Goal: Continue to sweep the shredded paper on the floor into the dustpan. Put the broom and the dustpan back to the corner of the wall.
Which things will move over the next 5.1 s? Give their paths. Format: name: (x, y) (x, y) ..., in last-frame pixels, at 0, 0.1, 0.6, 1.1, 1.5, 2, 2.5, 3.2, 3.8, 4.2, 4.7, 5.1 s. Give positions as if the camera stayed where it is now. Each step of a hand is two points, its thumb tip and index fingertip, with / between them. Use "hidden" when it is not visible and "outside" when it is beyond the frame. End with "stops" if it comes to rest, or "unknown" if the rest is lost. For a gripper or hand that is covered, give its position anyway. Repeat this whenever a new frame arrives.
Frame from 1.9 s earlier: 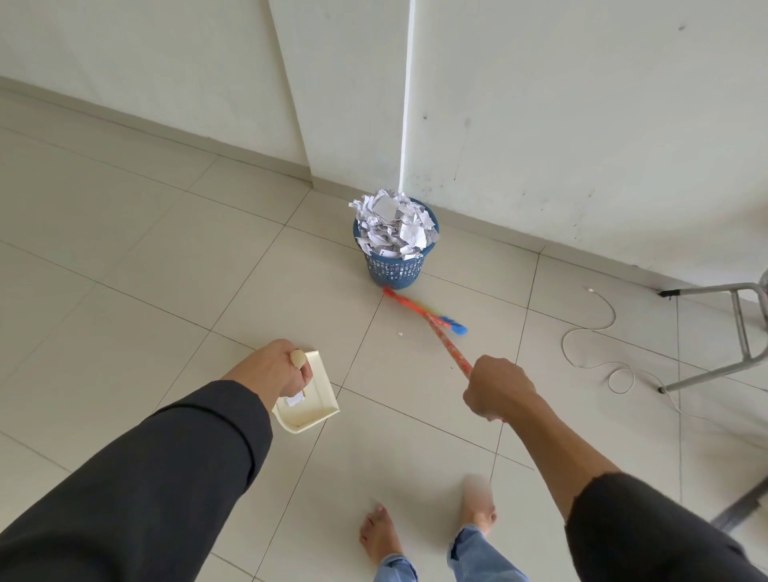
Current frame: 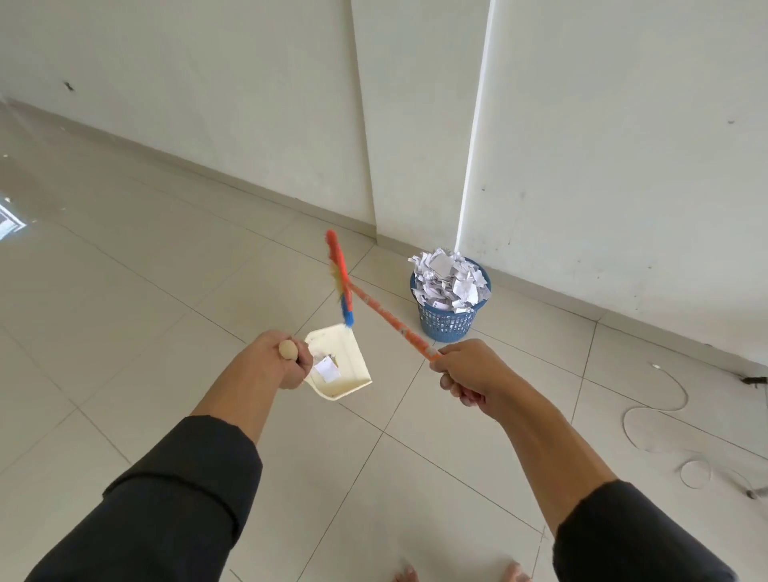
orange broom with blue and yellow bristles: (374, 305) (381, 273) (526, 195) (586, 228) (611, 224) (569, 168) (401, 160) (370, 178) (372, 134) (366, 118) (362, 105) (381, 126)
cream long-handled dustpan: (336, 360) (331, 328) (433, 194) (513, 202) (535, 188) (472, 153) (354, 160) (353, 174) (363, 156) (358, 148) (358, 132) (368, 152)
small bunch of white paper scraps: (326, 368) (324, 340) (421, 207) (511, 234) hidden hidden hidden hidden hidden hidden hidden hidden
left hand: (281, 326)/(283, 316) (306, 332)/(310, 320) (405, 254)/(405, 239) (492, 275)/(505, 273) (509, 271)/(518, 273) (448, 219)/(452, 208) (338, 182)/(337, 175) (334, 175)/(338, 178) (359, 125)/(367, 134) (376, 114)/(368, 122) (381, 105)/(375, 102) (394, 117)/(391, 119)
right hand: (441, 372)/(433, 375) (446, 345)/(440, 344) (567, 266)/(562, 269) (621, 282)/(610, 277) (639, 269)/(633, 264) (606, 224)/(599, 224) (433, 199)/(429, 199) (381, 191)/(379, 184) (384, 117)/(374, 117) (373, 95)/(375, 105) (376, 83)/(377, 94) (400, 96)/(399, 105)

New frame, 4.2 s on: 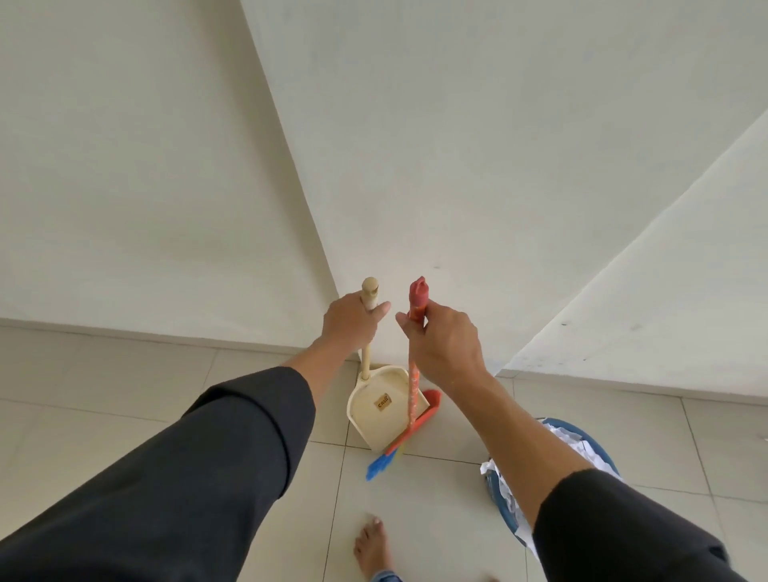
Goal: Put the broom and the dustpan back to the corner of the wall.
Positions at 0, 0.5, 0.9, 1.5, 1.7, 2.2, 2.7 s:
orange broom with blue and yellow bristles: (414, 384) (404, 372) (422, 347) (420, 343) (428, 334) (437, 345) (434, 340)
cream long-handled dustpan: (382, 404) (383, 390) (401, 393) (406, 385) (409, 385) (408, 392) (414, 390)
left hand: (386, 301)/(369, 317) (396, 287)/(387, 291) (414, 284)/(406, 286) (418, 295)/(414, 301) (420, 290)/(415, 298) (426, 296)/(421, 297) (422, 297)/(411, 295)
right hand: (404, 310)/(415, 329) (412, 291)/(423, 318) (432, 257)/(438, 277) (428, 258)/(435, 274) (434, 254)/(443, 266) (438, 264)/(448, 283) (424, 263)/(438, 274)

